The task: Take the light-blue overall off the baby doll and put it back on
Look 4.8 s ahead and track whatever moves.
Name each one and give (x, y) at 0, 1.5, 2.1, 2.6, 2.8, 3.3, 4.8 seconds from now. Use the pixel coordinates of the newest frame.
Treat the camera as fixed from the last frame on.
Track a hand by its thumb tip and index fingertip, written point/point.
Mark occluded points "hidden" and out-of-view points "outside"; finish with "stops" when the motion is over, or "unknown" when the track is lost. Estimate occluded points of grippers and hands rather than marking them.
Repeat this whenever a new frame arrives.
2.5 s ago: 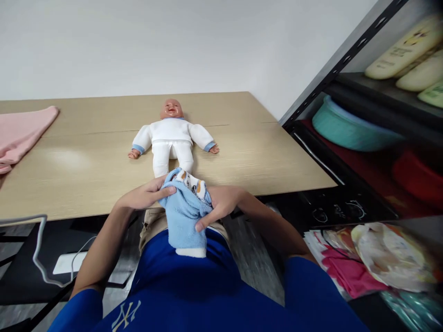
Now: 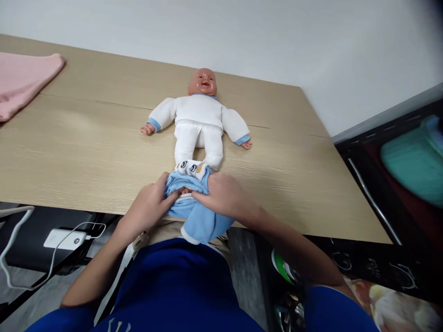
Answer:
light-blue overall with elephant bib: (196, 203) (195, 197) (194, 194) (196, 182) (196, 185) (205, 191) (224, 179)
left hand: (182, 188)/(171, 189) (168, 191)/(171, 169) (175, 187)/(171, 167) (174, 180)/(173, 172) (169, 179)/(165, 169) (208, 179)/(204, 165) (238, 173)/(229, 178)
right hand: (189, 191)/(197, 193) (190, 195)/(185, 171) (184, 193)/(189, 163) (193, 189)/(201, 174) (201, 183)/(204, 173) (219, 180)/(215, 170) (242, 196)/(229, 186)

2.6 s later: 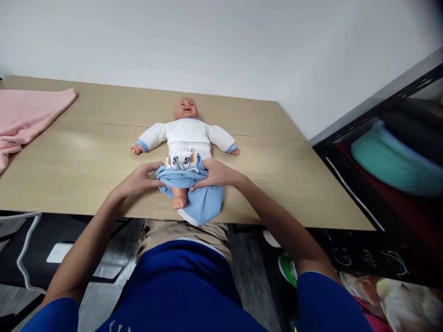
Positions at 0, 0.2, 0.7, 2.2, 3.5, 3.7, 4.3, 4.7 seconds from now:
light-blue overall with elephant bib: (192, 184) (192, 186) (199, 189) (213, 178) (218, 199) (217, 196) (213, 184) (210, 180)
left hand: (173, 183)/(171, 178) (168, 183)/(165, 175) (200, 178)/(196, 168) (222, 170)/(219, 178) (208, 192)/(212, 180) (209, 193)/(209, 180) (211, 185)/(213, 171) (205, 179)/(207, 174)
right hand: (189, 190)/(195, 177) (195, 183)/(198, 176) (208, 177)/(206, 172) (228, 189)/(219, 185) (228, 205)/(228, 201) (227, 198)/(226, 194) (218, 191)/(229, 185) (221, 185)/(227, 181)

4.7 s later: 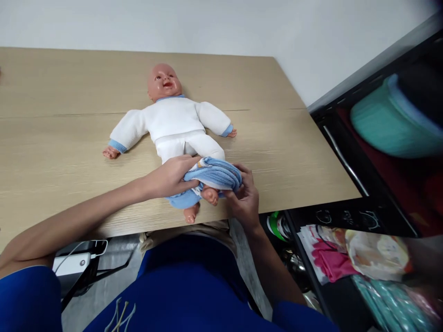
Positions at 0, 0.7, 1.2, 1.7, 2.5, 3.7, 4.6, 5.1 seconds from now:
light-blue overall with elephant bib: (206, 180) (202, 179) (198, 181) (192, 178) (185, 159) (181, 155) (180, 147) (179, 145)
left hand: (201, 181)/(202, 174) (211, 184)/(202, 167) (178, 186)/(171, 181) (163, 173)/(161, 173) (161, 136)/(154, 144) (152, 135)/(147, 142) (150, 113)/(145, 129) (140, 113)/(138, 120)
right hand: (220, 185)/(226, 176) (216, 174)/(217, 170) (212, 160)/(214, 164) (209, 153)/(210, 154) (197, 128)/(202, 134) (202, 130)/(204, 137) (192, 110)/(194, 119) (193, 105)/(191, 99)

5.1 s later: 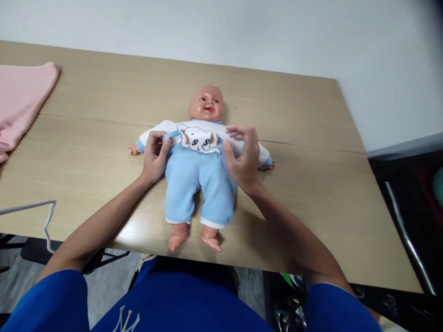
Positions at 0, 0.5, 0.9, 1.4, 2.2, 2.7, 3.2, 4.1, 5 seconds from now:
left hand: (169, 138)/(166, 139) (165, 143)/(164, 142) (170, 154)/(168, 151) (153, 136)/(154, 140) (167, 121)/(162, 126) (180, 123)/(174, 125) (184, 123)/(181, 123) (185, 124)/(185, 117) (239, 142)/(234, 141)
right hand: (225, 138)/(224, 130) (141, 130)/(139, 119) (172, 128)/(155, 117) (173, 137)/(174, 137) (183, 126)/(189, 129) (192, 121)/(198, 125) (192, 122)/(198, 126) (245, 166)/(251, 148) (228, 154)/(231, 143)

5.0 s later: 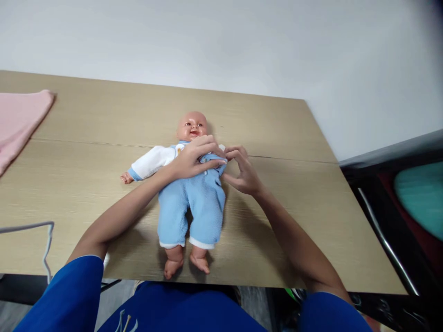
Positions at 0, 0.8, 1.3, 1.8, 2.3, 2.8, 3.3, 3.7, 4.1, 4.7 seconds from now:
left hand: (225, 164)/(222, 161) (219, 159)/(213, 157) (212, 153)/(212, 149) (209, 150)/(211, 149) (205, 150)/(210, 147) (174, 155)/(173, 155) (170, 171)/(167, 176) (170, 184)/(163, 175) (189, 260)/(178, 233) (189, 246)/(190, 219)
right hand: (218, 172)/(220, 162) (229, 164)/(230, 166) (219, 151)/(219, 155) (213, 148)/(214, 155) (233, 178)/(231, 159) (221, 184)/(220, 180) (226, 168)/(227, 173) (224, 202)/(228, 186) (208, 258)/(210, 239) (250, 214)/(258, 196)

